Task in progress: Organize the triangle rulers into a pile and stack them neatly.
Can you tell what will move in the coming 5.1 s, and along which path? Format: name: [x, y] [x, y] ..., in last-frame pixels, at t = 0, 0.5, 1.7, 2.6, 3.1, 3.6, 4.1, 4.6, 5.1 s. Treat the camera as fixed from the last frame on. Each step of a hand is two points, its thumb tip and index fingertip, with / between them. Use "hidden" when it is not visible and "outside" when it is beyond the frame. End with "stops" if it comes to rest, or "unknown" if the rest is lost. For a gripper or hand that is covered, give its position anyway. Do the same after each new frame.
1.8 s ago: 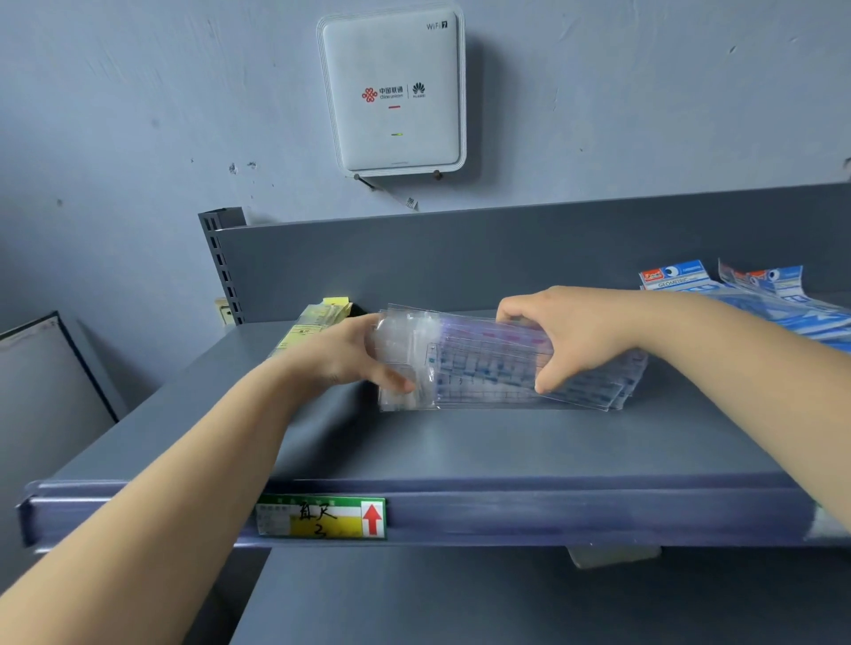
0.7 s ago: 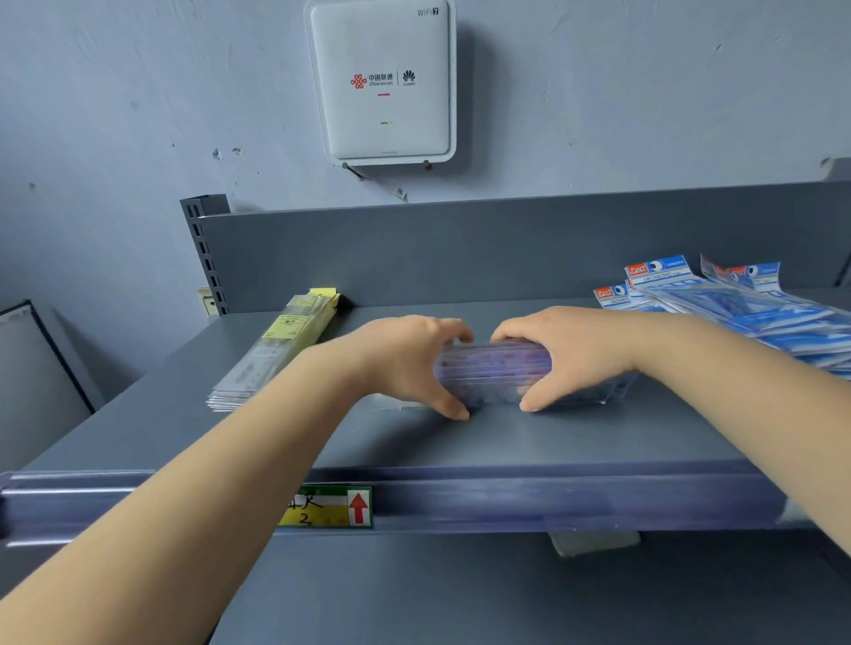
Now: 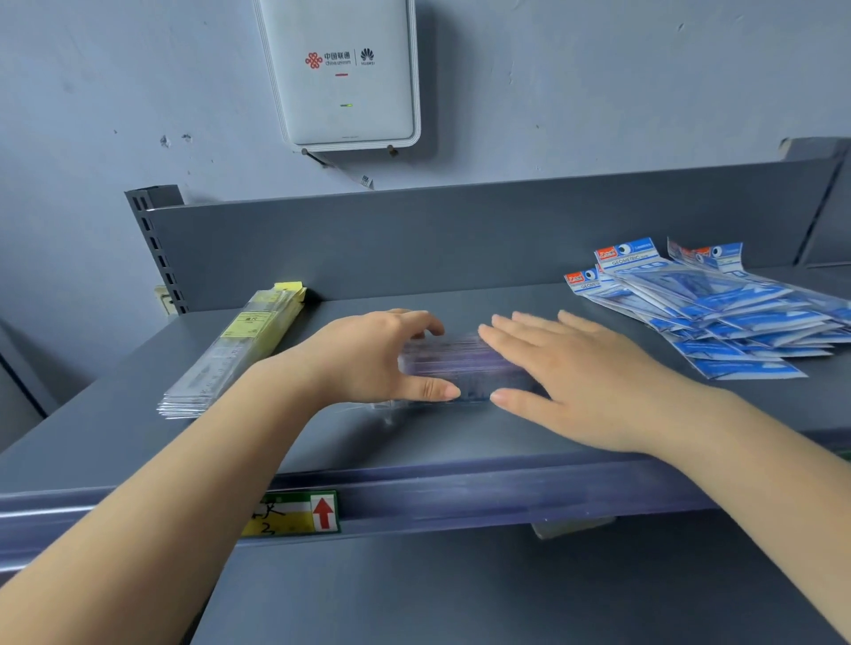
stack of clear straight rulers: [476, 370] [474, 382] [479, 366] [441, 237] [448, 260] [432, 257] [423, 330] [424, 328] [392, 327]
left hand: [458, 388]/[448, 328] [468, 396]/[461, 324] [483, 387]/[465, 327] [391, 229]/[357, 201] [441, 293]/[452, 254] [418, 317]/[427, 267] [400, 305]/[393, 346] [384, 294]/[395, 295] [529, 275]/[519, 252]
right hand: [485, 385]/[474, 306] [518, 398]/[516, 320] [546, 375]/[537, 287] [426, 290]/[440, 242] [413, 332]/[440, 255] [403, 333]/[427, 278] [402, 316]/[408, 338] [410, 290]/[425, 306] [558, 273]/[565, 251]

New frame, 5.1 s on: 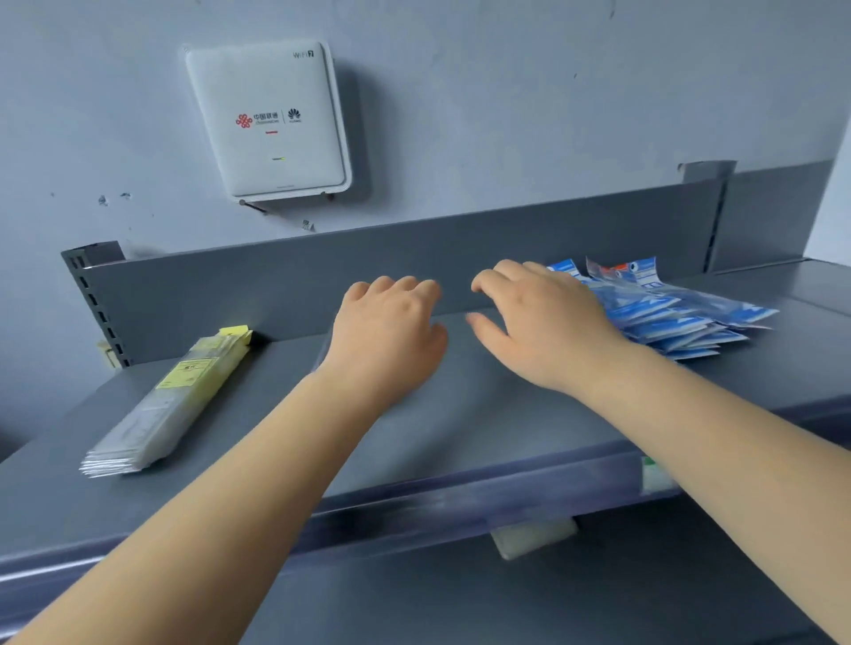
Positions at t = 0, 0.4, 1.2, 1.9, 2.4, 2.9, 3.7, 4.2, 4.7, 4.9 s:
pile of blue triangle ruler packs: [654, 313] [654, 313] [638, 320] [672, 316] [661, 319] [666, 318] [659, 315] [650, 303] [632, 318] [632, 318]
left hand: [440, 306]/[434, 284] [599, 305]/[574, 292] [607, 298]/[569, 302] [683, 276]/[656, 265] [700, 324]/[693, 316] [708, 323]/[690, 322] [709, 314]/[684, 302] [597, 272]/[574, 241] [584, 289]/[543, 293] [598, 283]/[559, 311]
right hand: [463, 302]/[473, 281] [663, 273]/[653, 266] [669, 309]/[660, 294] [730, 244]/[707, 260] [726, 268]/[701, 291] [721, 258]/[706, 276] [712, 288]/[700, 288] [679, 243]/[669, 242] [646, 292]/[646, 302] [646, 302]/[642, 309]

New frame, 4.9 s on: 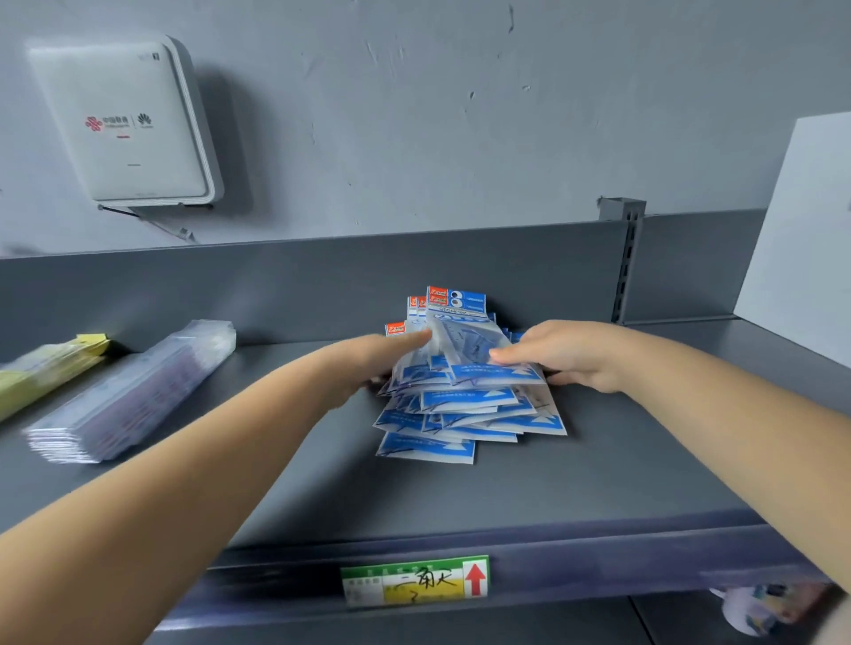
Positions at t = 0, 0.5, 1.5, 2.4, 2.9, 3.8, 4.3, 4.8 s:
pile of blue triangle ruler packs: [461, 376] [473, 373] [481, 304] [472, 287] [477, 300] [485, 309] stops
left hand: [435, 332]/[415, 354] [463, 338]/[450, 351] [481, 319]/[456, 261] [480, 327]/[448, 255] [486, 347]/[459, 277] [493, 317]/[449, 258] [480, 310]/[457, 278] [486, 309]/[465, 271]
right hand: [483, 359]/[496, 364] [488, 377]/[489, 361] [478, 344]/[504, 248] [475, 346]/[494, 243] [479, 370]/[498, 268] [495, 357]/[495, 262] [485, 363]/[485, 288] [479, 356]/[488, 285]

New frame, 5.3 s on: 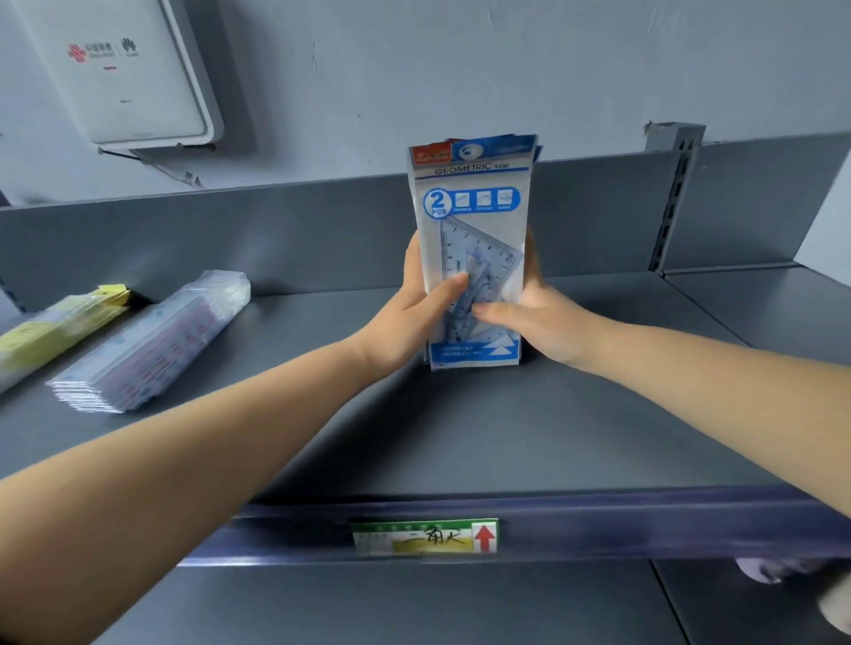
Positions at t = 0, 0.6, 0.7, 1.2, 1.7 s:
pile of blue triangle ruler packs: [473, 254] [431, 300] [434, 301] [430, 296] [415, 285]
left hand: [464, 274]/[446, 227] [415, 259]/[432, 297] [410, 264]/[435, 285] [380, 244]/[428, 272] [412, 302]/[409, 270]
right hand: [467, 307]/[488, 215] [419, 295]/[421, 323] [424, 292]/[425, 316] [442, 264]/[413, 278] [415, 356]/[415, 272]

